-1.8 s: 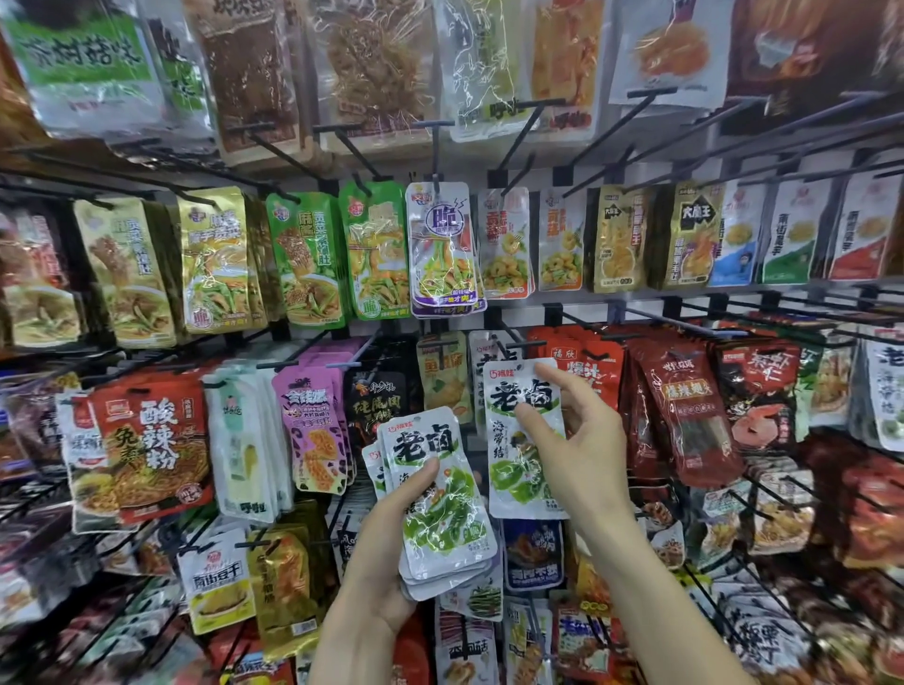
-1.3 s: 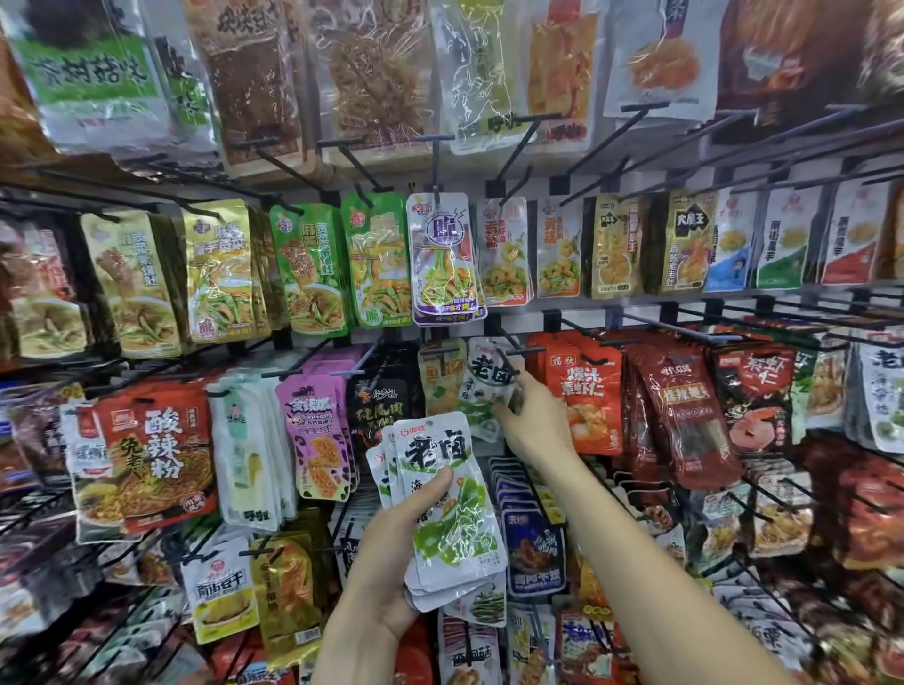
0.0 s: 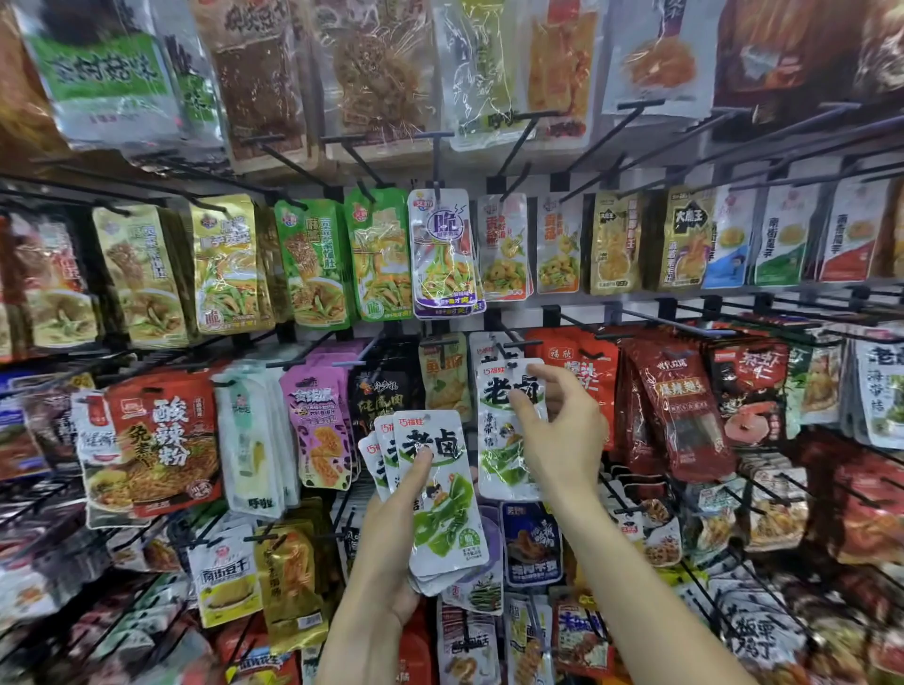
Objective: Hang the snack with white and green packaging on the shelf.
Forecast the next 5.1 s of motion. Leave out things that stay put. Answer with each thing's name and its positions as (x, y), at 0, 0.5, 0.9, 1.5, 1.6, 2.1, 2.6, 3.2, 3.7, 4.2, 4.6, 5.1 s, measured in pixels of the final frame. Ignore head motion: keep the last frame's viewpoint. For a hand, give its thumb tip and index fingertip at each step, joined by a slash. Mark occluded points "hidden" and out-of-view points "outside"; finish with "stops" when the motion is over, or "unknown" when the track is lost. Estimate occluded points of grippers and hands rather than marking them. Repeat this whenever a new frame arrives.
white and green snack packet: (510, 429) (500, 370) (500, 370) hidden hidden hidden hidden hidden hidden hidden hidden hidden
white and green snack packet: (439, 491) (472, 492) (511, 460) (499, 410) (496, 402) (497, 367) hidden hidden hidden hidden hidden hidden
white and green snack packet: hidden hidden (450, 485) (434, 477) (430, 476) (492, 462) (510, 445) (489, 389) (498, 355) hidden hidden hidden
white and green snack packet: hidden hidden hidden hidden hidden hidden (436, 483) (442, 481) (517, 445) (514, 434) (499, 398) hidden
white and green snack packet: hidden hidden hidden hidden hidden hidden (381, 448) (382, 447) (451, 455) (447, 451) (438, 459) (512, 444)
left hand: (441, 446)/(448, 458) (476, 459)/(472, 454) (458, 426)/(461, 447) (420, 426)/(386, 431) (423, 423)/(403, 428) (468, 415)/(478, 433) (431, 436)/(442, 448) (451, 421)/(421, 442) (500, 442)/(490, 428) (489, 441)/(476, 427) (437, 416)/(456, 425) (523, 416)/(490, 375)
right hand: (514, 386)/(529, 364) (477, 430)/(494, 418) (524, 416)/(540, 401) (512, 372)/(518, 354) (504, 369)/(515, 350) (498, 417)/(525, 401) (525, 401)/(534, 373) (502, 382)/(514, 357) (534, 401)/(545, 388) (530, 384)/(536, 362) (513, 379)/(525, 349) (531, 399)/(538, 376)

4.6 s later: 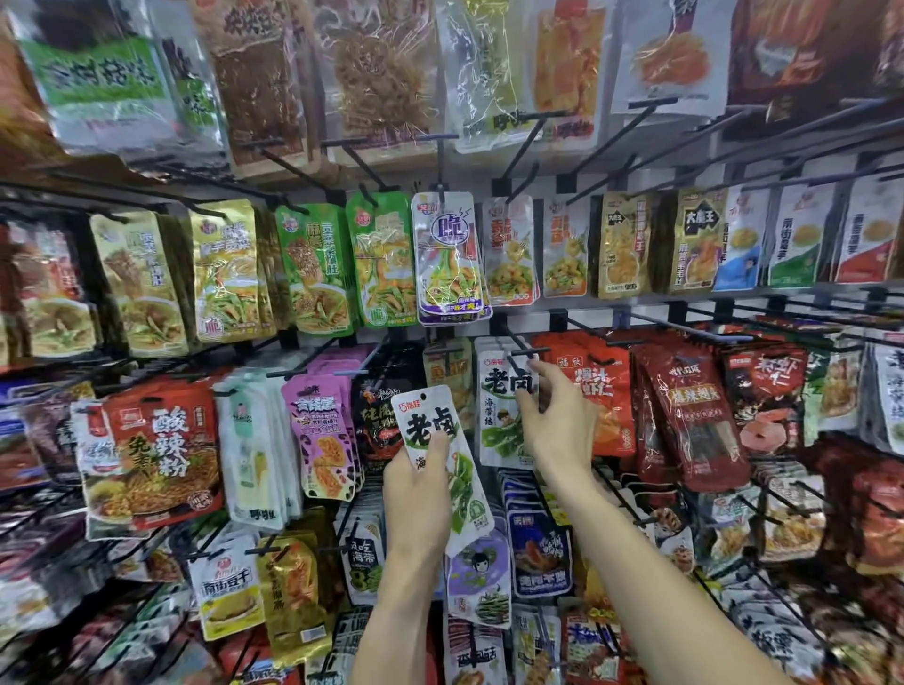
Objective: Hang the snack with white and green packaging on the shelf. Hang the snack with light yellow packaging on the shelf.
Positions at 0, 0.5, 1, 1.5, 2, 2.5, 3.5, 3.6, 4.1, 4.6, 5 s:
white and green snack packet: (444, 469) (520, 454) (522, 433) (507, 402) (513, 392) stops
left hand: (442, 427)/(463, 436) (531, 426)/(497, 384) (530, 415)/(505, 361) (507, 438)/(493, 388) outside outside outside outside outside outside outside
right hand: (520, 387)/(533, 356) (540, 409)/(547, 385) (541, 396)/(543, 370) (531, 429)/(548, 395) outside outside outside outside outside outside outside

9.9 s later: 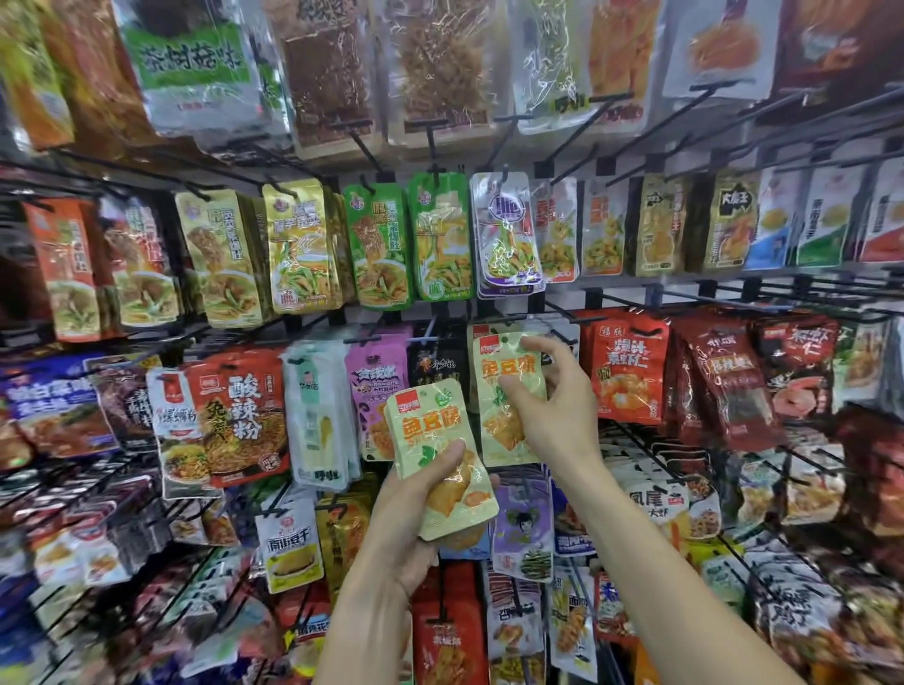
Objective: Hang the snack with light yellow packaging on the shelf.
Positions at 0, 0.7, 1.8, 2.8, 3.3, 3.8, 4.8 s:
light yellow snack packet: (510, 398) (492, 363) hidden hidden hidden hidden hidden
light yellow snack packet: (442, 458) (459, 468) (510, 399) (495, 339) hidden hidden hidden
light yellow snack packet: hidden hidden (445, 446) (511, 419) (507, 398) (495, 376) hidden
light yellow snack packet: hidden hidden hidden (449, 450) (433, 449) (443, 445) (510, 401)
left hand: (468, 449)/(464, 442) (495, 472)/(478, 444) (433, 425)/(433, 424) (454, 422)/(451, 431) (435, 426)/(442, 426) (448, 423)/(450, 420) (435, 423)/(438, 418)
right hand: (504, 371)/(521, 340) (487, 410)/(502, 414) (526, 367)/(530, 342) (509, 395)/(548, 371) (506, 372)/(521, 347) (498, 376)/(508, 340) (520, 365)/(526, 341)

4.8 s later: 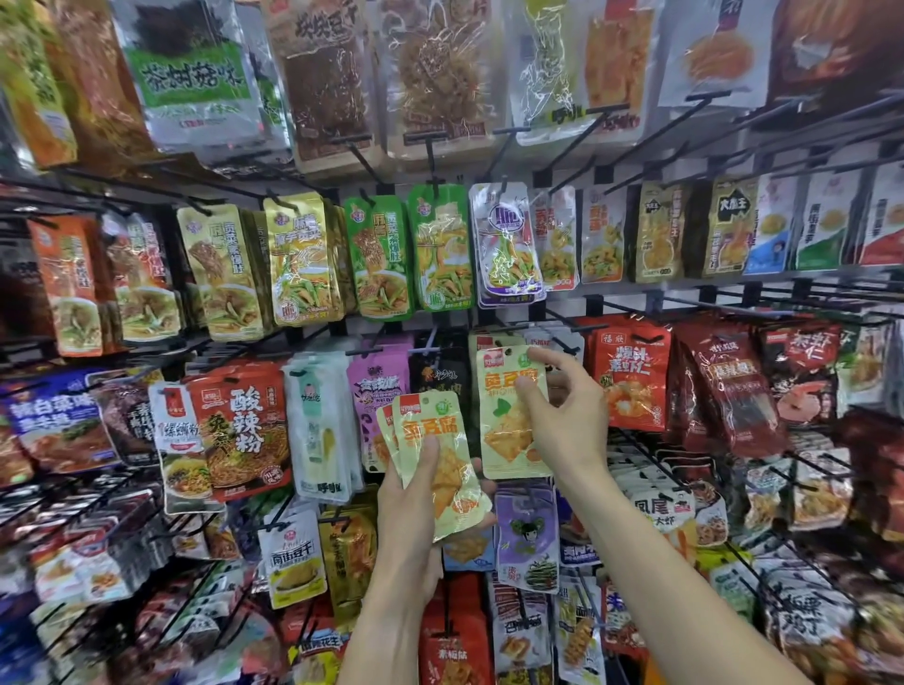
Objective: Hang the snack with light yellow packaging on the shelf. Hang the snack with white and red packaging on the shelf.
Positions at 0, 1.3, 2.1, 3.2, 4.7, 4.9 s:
light yellow snack packet: (441, 463) (514, 408) (496, 346) hidden hidden hidden
light yellow snack packet: hidden (431, 462) (494, 431) (498, 340) hidden hidden
light yellow snack packet: hidden hidden (440, 446) (510, 412) (533, 404) hidden
left hand: (438, 434)/(441, 429) (410, 443)/(423, 431) (454, 424)/(455, 421) (509, 420)/(483, 374) outside outside
right hand: (522, 374)/(528, 350) (518, 363)/(543, 340) (501, 401)/(523, 383) (515, 398)/(532, 367) outside outside

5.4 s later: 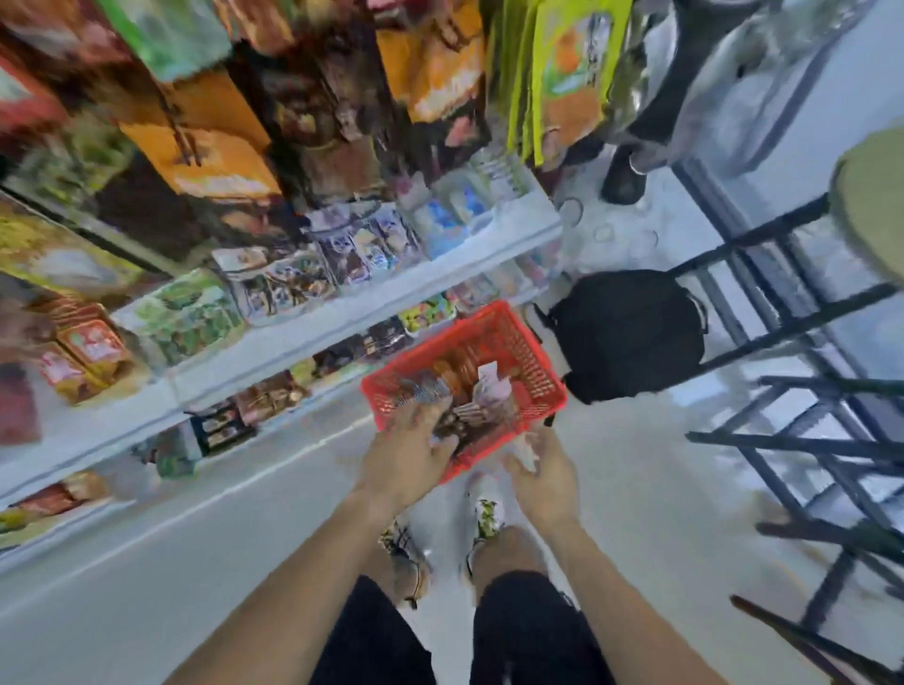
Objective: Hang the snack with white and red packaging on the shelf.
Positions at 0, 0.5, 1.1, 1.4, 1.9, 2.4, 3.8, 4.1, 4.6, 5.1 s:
bunch of white and red snack packets: (492, 395) (493, 409) (493, 410) (493, 409) (492, 410) (489, 406) (491, 379) (486, 387) (463, 382) (459, 382)
left hand: (450, 435)/(444, 395) (485, 419)/(482, 400) (486, 411)/(483, 397) (486, 414)/(484, 401) (492, 418)/(487, 404) (488, 419)/(485, 405) (498, 407)/(499, 393) (499, 403)/(498, 389) (477, 391)/(474, 380) (472, 392)/(469, 381)
right hand: (502, 453)/(521, 426) (511, 416)/(497, 393) (506, 430)/(488, 401) (508, 410)/(498, 402) (497, 424)/(489, 409) (503, 413)/(501, 409) (490, 373)/(496, 344) (479, 374)/(482, 358) (490, 401)/(507, 383) (495, 400)/(508, 392)

